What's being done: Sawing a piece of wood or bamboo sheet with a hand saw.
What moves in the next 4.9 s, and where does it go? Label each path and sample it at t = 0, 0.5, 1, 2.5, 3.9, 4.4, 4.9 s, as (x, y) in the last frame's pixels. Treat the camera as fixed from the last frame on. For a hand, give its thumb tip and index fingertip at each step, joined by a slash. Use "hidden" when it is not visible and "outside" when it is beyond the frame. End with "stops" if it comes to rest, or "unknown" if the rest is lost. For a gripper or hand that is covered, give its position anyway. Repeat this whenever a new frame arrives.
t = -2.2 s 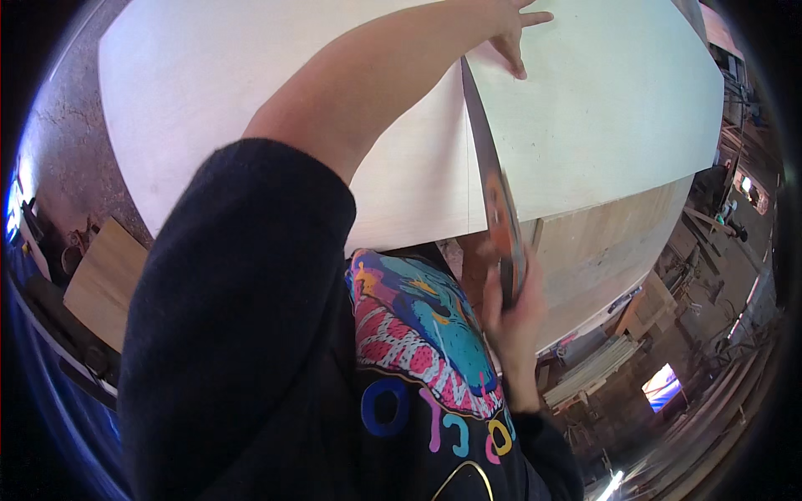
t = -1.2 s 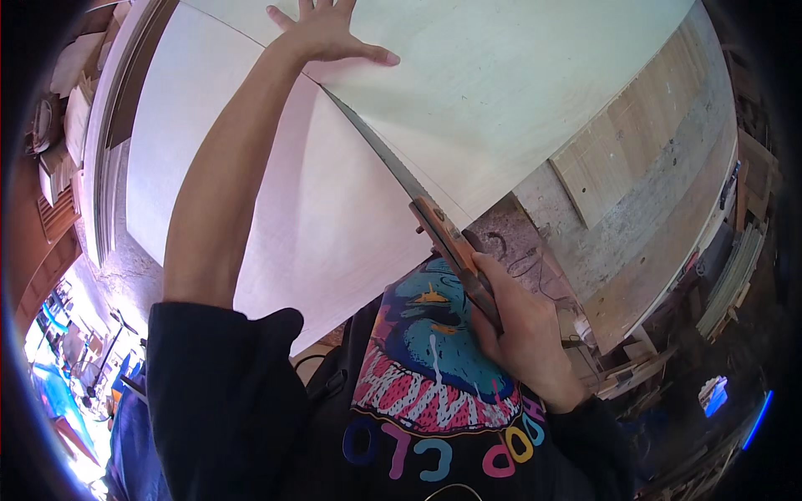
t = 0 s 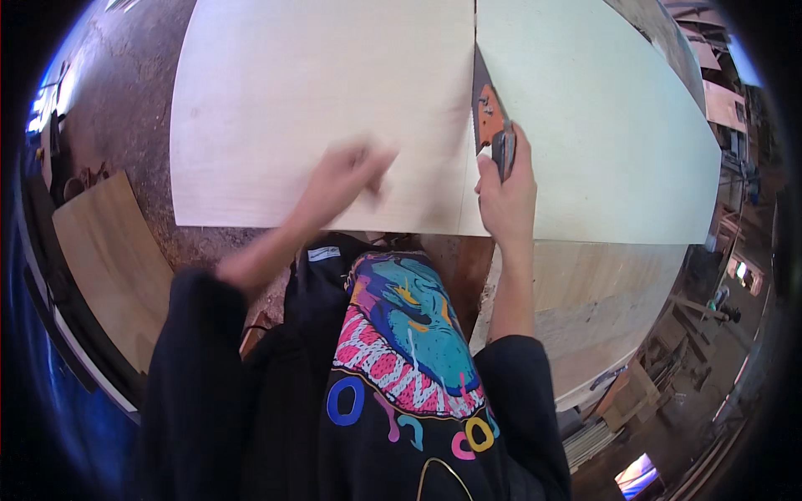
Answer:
hand saw with orange and black handle: (490, 108) (494, 115) (495, 82) (493, 180) (487, 140) (488, 198) (486, 192)
large pale plywood sheet: (464, 63) (456, 61) (464, 75) (448, 84) (438, 81) stops
left hand: (395, 153)/(390, 162) (374, 194)/(387, 186) (382, 199)/(398, 198) (371, 200)/(385, 193) stops
right hand: (487, 157)/(509, 129) (500, 169)/(522, 138) (500, 132)/(519, 103) (490, 244)/(506, 220) (491, 195)/(502, 180) (480, 261)/(497, 239) (477, 258)/(497, 235)

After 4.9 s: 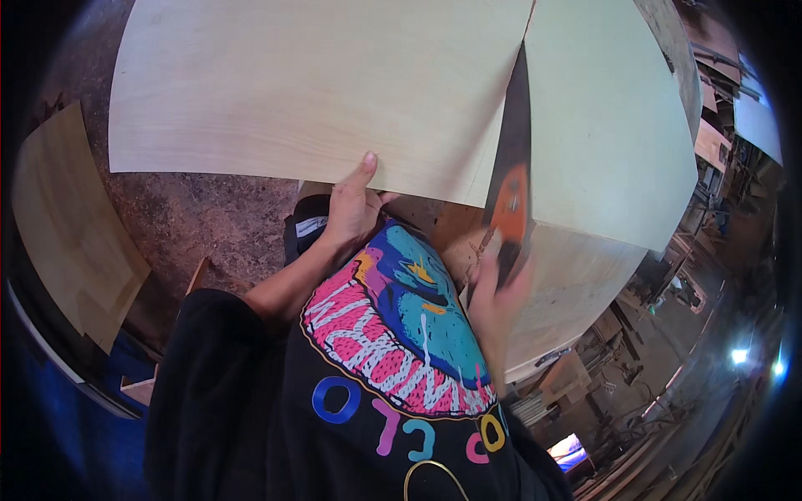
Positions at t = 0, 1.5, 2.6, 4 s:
hand saw with orange and black handle: (513, 178) (507, 178) (510, 132) (485, 218)
large pale plywood sheet: (489, 38) (528, 56) (519, 72) (523, 70)
left hand: (369, 154)/(385, 148) outside outside outside
right hand: (488, 246)/(511, 226) (485, 253)/(514, 233) (489, 190)/(500, 190) (464, 279)/(486, 258)

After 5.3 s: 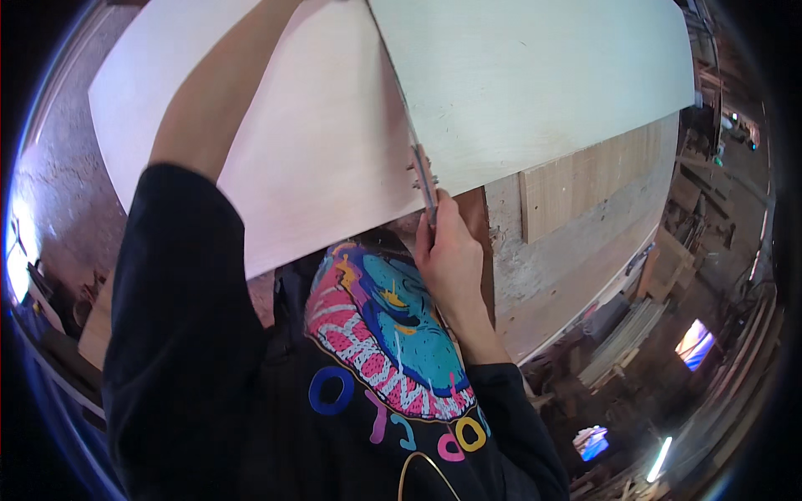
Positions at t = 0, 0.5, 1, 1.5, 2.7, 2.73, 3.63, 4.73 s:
hand saw with orange and black handle: (420, 160) (420, 159) (436, 180) (450, 213) (428, 132) (425, 111) (464, 242) (468, 251)
large pale plywood sheet: (407, 31) (420, 43) (390, 36) (390, 39) (399, 41) (406, 41) (410, 35) (435, 114)
left hand: outside outside outside outside outside outside outside (340, 249)/(331, 236)
right hand: (419, 224)/(437, 188) (427, 227)/(443, 191) (443, 229)/(455, 201) (457, 262)/(468, 237) (443, 201)/(451, 181) (435, 166)/(443, 147) (469, 305)/(482, 283) (479, 316)/(495, 284)

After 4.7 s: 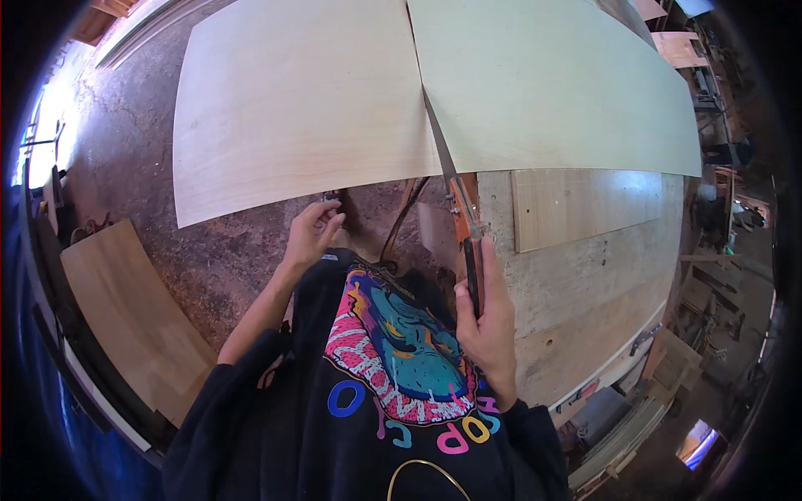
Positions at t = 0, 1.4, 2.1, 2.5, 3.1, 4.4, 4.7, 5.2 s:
hand saw with orange and black handle: (457, 198) (460, 172) (446, 163) (454, 182) (457, 211) (440, 230) (436, 231) (429, 202)
left hand: (341, 218)/(337, 204) (388, 179)/(395, 174) (387, 171)/(394, 167) (387, 171)/(392, 167) (382, 167)/(388, 164) (352, 136)/(358, 139) (398, 47)/(395, 51) (439, 41)/(424, 48)
right hand: (461, 290)/(482, 241) (468, 251)/(494, 213) (454, 234)/(478, 197) (456, 265)/(483, 231) (455, 301)/(483, 266) (429, 280)/(458, 247) (432, 280)/(457, 250) (410, 272)/(445, 239)

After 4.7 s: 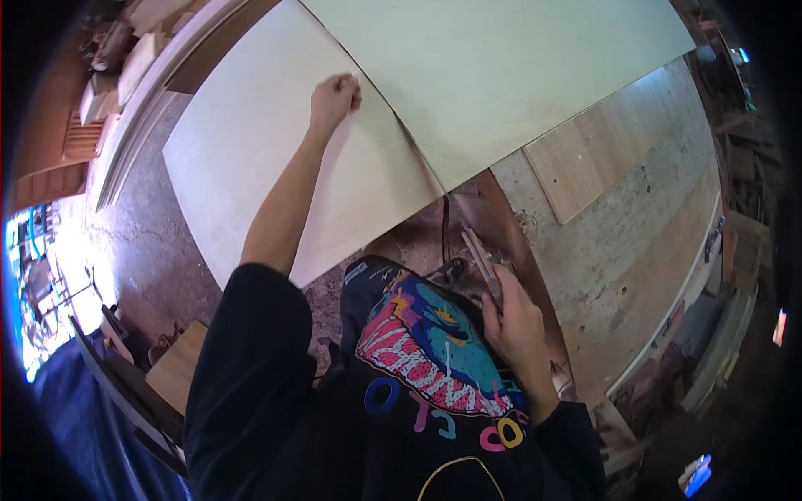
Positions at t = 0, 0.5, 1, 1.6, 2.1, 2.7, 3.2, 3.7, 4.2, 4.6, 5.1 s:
hand saw with orange and black handle: (472, 248) (453, 228) (436, 160) (484, 236) (480, 225) (445, 167) (473, 247) (454, 182) (489, 226) (492, 225) (494, 233)
large pale plywood sheet: (382, 63) (399, 77) (401, 87) (400, 86) (407, 92) (408, 98) (401, 90) (406, 101) (406, 79) stops
left hand: (354, 77)/(354, 80) (387, 51)/(379, 63) (395, 50)/(384, 61) (383, 46)/(381, 58) (384, 48)/(378, 58) (387, 45)/(391, 58) (381, 51)/(368, 62) (387, 48)/(381, 59) (387, 61)/(383, 85) (414, 76)/(396, 98) (421, 75)/(399, 97)
right hand: (485, 294)/(498, 258) (460, 305)/(480, 263) (446, 192)/(459, 189) (497, 302)/(512, 272) (495, 280)/(502, 255) (458, 215)/(466, 203) (488, 311)/(502, 274) (465, 223)/(474, 211) (514, 318)/(533, 263) (527, 301)/(534, 255) (524, 312)/(533, 267)

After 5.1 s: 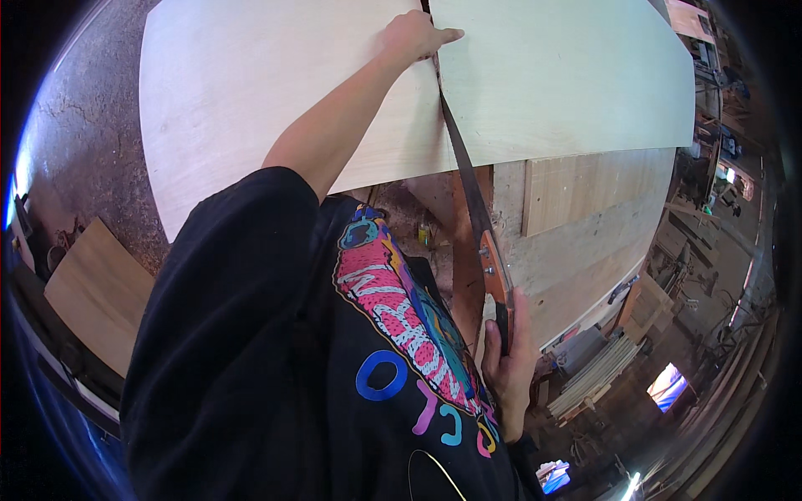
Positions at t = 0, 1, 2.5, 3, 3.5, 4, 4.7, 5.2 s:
hand saw with orange and black handle: (487, 240) (477, 192) (476, 216) (429, 114) (447, 121) (421, 132) (439, 128) (431, 128)
large pale plywood sheet: (457, 38) (452, 47) (450, 53) (437, 32) (443, 6) (443, 6) (443, 6) (432, 21)
left hand: (464, 40)/(426, 46) (453, 35)/(421, 32) (449, 32)/(419, 35) (426, 36)/(397, 32) (389, 119)/(387, 131) (426, 121)/(420, 110) (378, 155)/(380, 147) outside
right hand: (492, 323)/(517, 288) (488, 264)/(508, 221) (483, 294)/(503, 257) (432, 176)/(447, 131) (423, 187)/(459, 138) (455, 262)/(460, 231) (423, 194)/(451, 146) (414, 189)/(453, 146)

